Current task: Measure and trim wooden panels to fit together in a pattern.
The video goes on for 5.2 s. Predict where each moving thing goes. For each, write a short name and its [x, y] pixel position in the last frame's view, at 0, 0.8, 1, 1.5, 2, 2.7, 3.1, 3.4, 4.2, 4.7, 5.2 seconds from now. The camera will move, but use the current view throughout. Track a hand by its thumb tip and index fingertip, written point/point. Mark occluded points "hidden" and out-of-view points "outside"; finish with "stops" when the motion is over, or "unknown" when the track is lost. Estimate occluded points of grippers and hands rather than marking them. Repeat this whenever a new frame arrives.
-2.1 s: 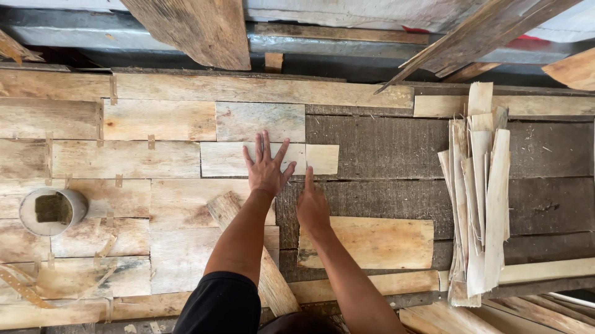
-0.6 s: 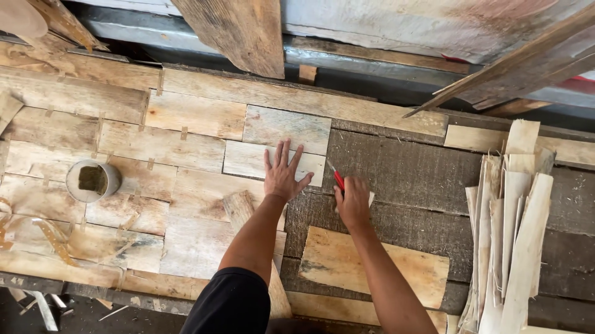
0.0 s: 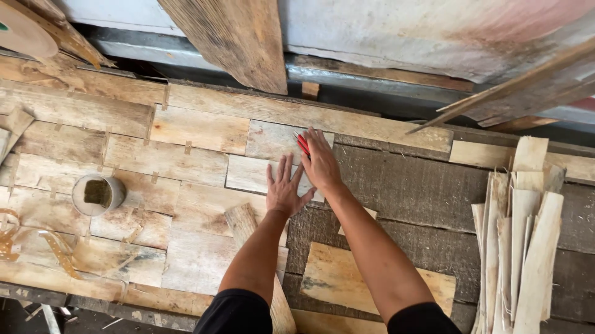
red utility knife: [302, 143] [296, 139] [297, 140] [299, 136] [301, 128] [263, 161] [261, 161] [262, 160] [264, 160] [272, 161] [277, 162]
left hand: [315, 190]/[302, 159] [309, 189]/[297, 158] [306, 188]/[297, 160] [281, 184]/[278, 159] [281, 184]/[264, 160] stops
right hand: [302, 152]/[308, 131] [295, 149]/[300, 128] [297, 149]/[301, 127] [298, 147]/[303, 125] [297, 140]/[305, 127] [272, 169]/[262, 155] [269, 169]/[259, 156] [267, 169]/[259, 155] [274, 170]/[266, 156] [285, 172]/[274, 157] [291, 173]/[280, 158]

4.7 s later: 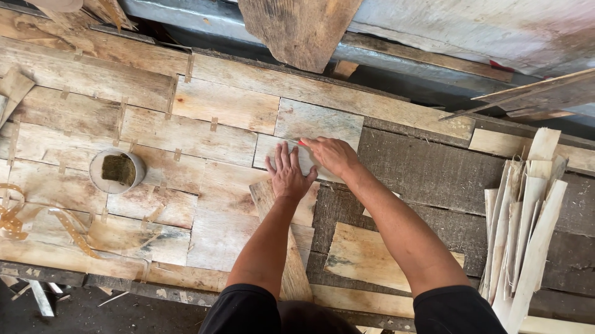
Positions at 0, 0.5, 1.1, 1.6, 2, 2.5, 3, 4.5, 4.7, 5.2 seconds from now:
red utility knife: [301, 143] [307, 144] [317, 147] [319, 147] [324, 148] [331, 149] [344, 154] [294, 133] [285, 135] [280, 131]
right hand: [314, 154]/[303, 139] [321, 156]/[309, 140] [329, 156]/[317, 142] [330, 155]/[317, 144] [336, 155]/[323, 145] [343, 157]/[329, 147] [354, 160]/[343, 150] [291, 145]/[297, 134] [283, 143]/[287, 133] [283, 137]/[287, 134]

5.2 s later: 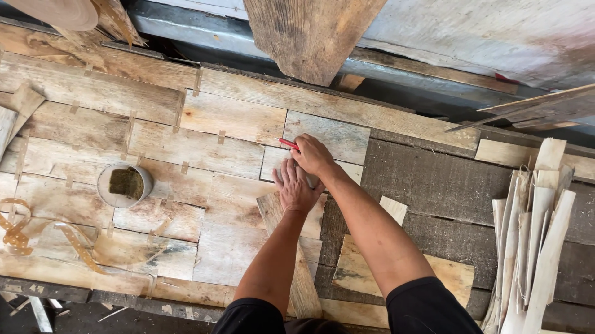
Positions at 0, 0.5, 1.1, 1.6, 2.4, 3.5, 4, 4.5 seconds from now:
red utility knife: [290, 145] [369, 152] [354, 159] [351, 161] [407, 237] [393, 273] [407, 246] [418, 235]
wide yellowish veneer panel: [403, 272] [403, 272] [403, 272] [403, 272] [403, 272] [414, 284] [410, 271] [399, 204]
thin wood sliver: hidden [351, 184] [336, 265] stops
left hand: [325, 182]/[298, 164] [322, 179]/[300, 166] [320, 178]/[304, 151] [320, 179]/[306, 152] [334, 202]/[326, 186] [345, 271]/[340, 255] [345, 247]/[349, 242] [336, 202]/[329, 189]
right hand: [293, 150]/[297, 147] [351, 156]/[353, 157] [352, 167]/[359, 150] [349, 169]/[355, 152] [400, 240]/[406, 233] [401, 278]/[406, 271] [403, 251]/[406, 241] [416, 239]/[426, 222]

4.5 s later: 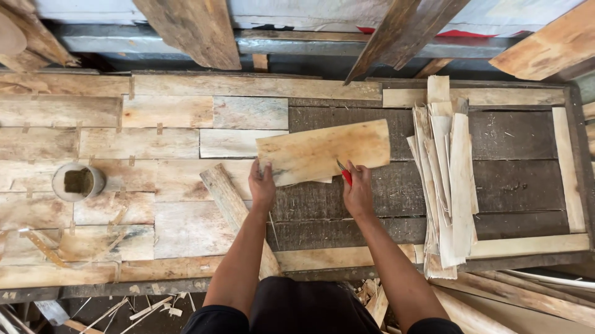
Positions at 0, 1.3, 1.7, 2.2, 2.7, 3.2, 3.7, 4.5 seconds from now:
red utility knife: [346, 174] [375, 113] [374, 111] [372, 109] [373, 122] [381, 133] [392, 123] [398, 119]
wide yellowish veneer panel: [324, 152] [325, 141] [325, 141] [325, 141] [333, 139] [331, 139] [338, 129] [343, 127]
left hand: [269, 163]/[263, 155] [325, 145]/[318, 129] [324, 146]/[318, 131] [323, 147]/[317, 131] [315, 144]/[303, 127] [299, 143]/[276, 128] [307, 137]/[291, 122] [315, 136]/[294, 121]
right hand: [345, 178]/[349, 161] [373, 118]/[383, 103] [372, 116]/[381, 102] [370, 113]/[380, 98] [371, 127]/[379, 111] [377, 136]/[385, 125] [389, 123]/[394, 116] [394, 117]/[397, 114]

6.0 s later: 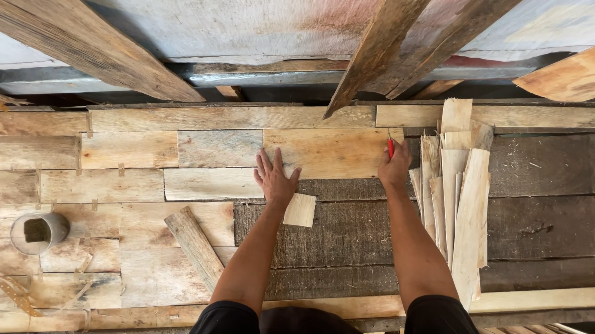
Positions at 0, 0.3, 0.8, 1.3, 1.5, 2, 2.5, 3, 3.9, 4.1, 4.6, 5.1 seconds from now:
red utility knife: [390, 147] [385, 151] [375, 192] [369, 204] [370, 203] [392, 197] [405, 201] [414, 178] [396, 148] [397, 163] [407, 167] [399, 150]
left hand: [299, 170]/[277, 148] [299, 171]/[277, 149] [299, 202]/[287, 182] [302, 234]/[296, 218] [306, 235]/[304, 219] [337, 222]/[334, 205] [373, 194]/[365, 174] [377, 167]/[374, 146] stops
right hand: [386, 148]/[392, 139] [383, 153]/[388, 141] [373, 195]/[383, 180] [367, 210]/[378, 192] [369, 209]/[380, 191] [390, 199]/[396, 185] [404, 205]/[411, 189] [406, 186]/[416, 178] [392, 158]/[403, 142] [396, 175]/[405, 158] [405, 180]/[415, 159] [399, 158]/[405, 138]

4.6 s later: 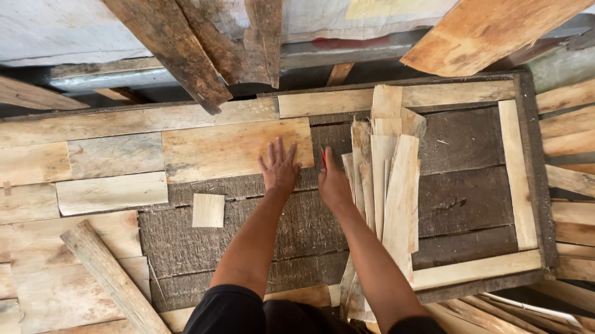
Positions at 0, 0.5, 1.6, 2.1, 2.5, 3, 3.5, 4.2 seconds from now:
red utility knife: [324, 158] [316, 142] [318, 142] [312, 144] [325, 177] [312, 191] [285, 213] [183, 211]
small square veneer offcut: [208, 211] [208, 211] [208, 211] [208, 211] [208, 211] [208, 211] [215, 205] [236, 215]
left hand: [299, 163]/[294, 141] [299, 163]/[293, 141] [298, 163]/[292, 141] [297, 162]/[292, 140] [297, 165]/[292, 142] [271, 195]/[264, 181] [231, 217]/[201, 197] [153, 227]/[129, 206]
right hand: [322, 171]/[331, 150] [316, 150]/[321, 129] [319, 152]/[323, 132] [313, 153]/[316, 132] [322, 187]/[326, 166] [307, 198]/[315, 198] [280, 223]/[294, 225] [180, 221]/[185, 198]

